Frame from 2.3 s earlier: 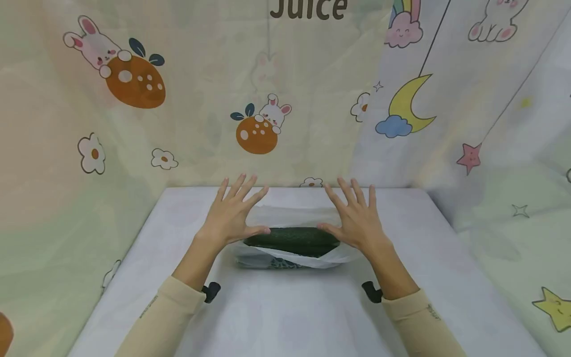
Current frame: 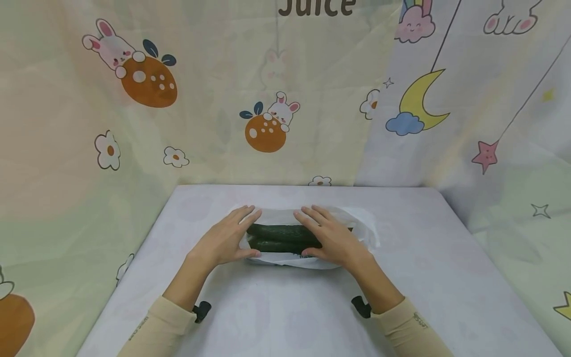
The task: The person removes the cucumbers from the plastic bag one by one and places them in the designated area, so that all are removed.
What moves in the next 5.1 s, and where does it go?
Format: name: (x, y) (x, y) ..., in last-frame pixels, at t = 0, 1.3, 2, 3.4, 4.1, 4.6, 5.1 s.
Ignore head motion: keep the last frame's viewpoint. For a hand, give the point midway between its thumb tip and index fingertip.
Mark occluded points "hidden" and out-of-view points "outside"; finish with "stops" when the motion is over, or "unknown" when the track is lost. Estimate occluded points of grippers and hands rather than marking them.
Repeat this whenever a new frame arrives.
long curved green cucumber: (299, 232) (299, 233) (298, 232) (292, 222) (283, 193) (309, 191) (340, 196)
left hand: (261, 234) (258, 252) (256, 255) (256, 253) (252, 255) stops
right hand: (300, 235) (297, 239) (297, 237) (287, 226) (281, 198) (303, 193) (331, 196)

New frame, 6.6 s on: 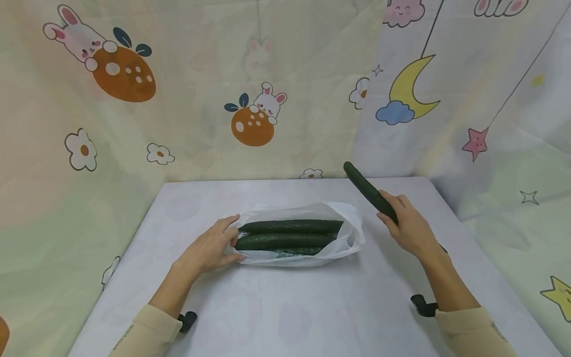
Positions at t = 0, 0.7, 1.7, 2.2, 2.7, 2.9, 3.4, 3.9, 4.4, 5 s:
long curved green cucumber: (391, 210) (419, 225) (446, 232) (448, 237) (450, 241) (450, 242) (452, 244) stops
right hand: (385, 205) (412, 218) (439, 222) (441, 225) (443, 229) (444, 230) (440, 225) (425, 218) (418, 213) (404, 203)

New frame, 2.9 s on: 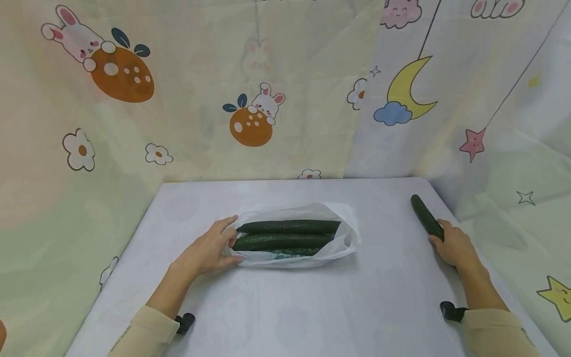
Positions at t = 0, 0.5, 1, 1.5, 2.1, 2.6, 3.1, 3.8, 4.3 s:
right hand: (442, 231) (438, 226) (423, 218) (416, 213) (401, 203) (384, 200) (368, 198) (355, 192) (329, 193)

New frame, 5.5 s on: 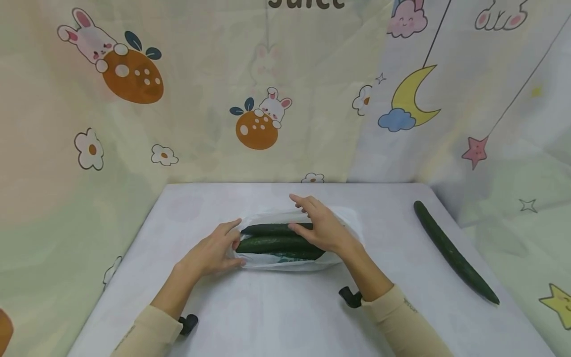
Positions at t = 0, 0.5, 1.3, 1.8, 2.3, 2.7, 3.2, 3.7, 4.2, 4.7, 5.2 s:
tapered green cucumber: (293, 230) (293, 230) (293, 230) (292, 231) (292, 231) (293, 233) (295, 230) (292, 225) (285, 221) (282, 214) (279, 205)
right hand: (292, 213) (292, 221) (287, 227) (288, 228) (286, 231) (285, 234) (289, 232) (289, 226) (284, 223) (283, 217) (279, 208)

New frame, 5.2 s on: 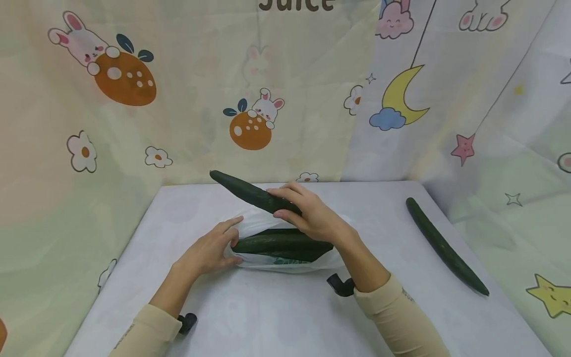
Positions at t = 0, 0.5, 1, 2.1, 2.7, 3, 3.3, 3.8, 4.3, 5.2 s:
tapered green cucumber: (272, 203) (275, 196) (309, 193) (362, 205) (384, 218) (398, 227) (406, 236) (419, 242) (425, 248) (423, 252)
right hand: (273, 206) (275, 198) (305, 189) (357, 194) (379, 203) (393, 210) (401, 218) (414, 224) (421, 227) (412, 214)

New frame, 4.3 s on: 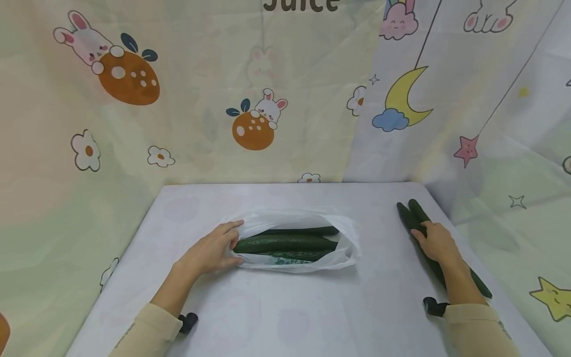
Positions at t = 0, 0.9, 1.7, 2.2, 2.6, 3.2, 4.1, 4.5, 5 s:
right hand: (423, 229) (414, 216) (405, 201) (393, 199) (375, 199) (355, 199) (319, 215) (298, 230) (289, 240)

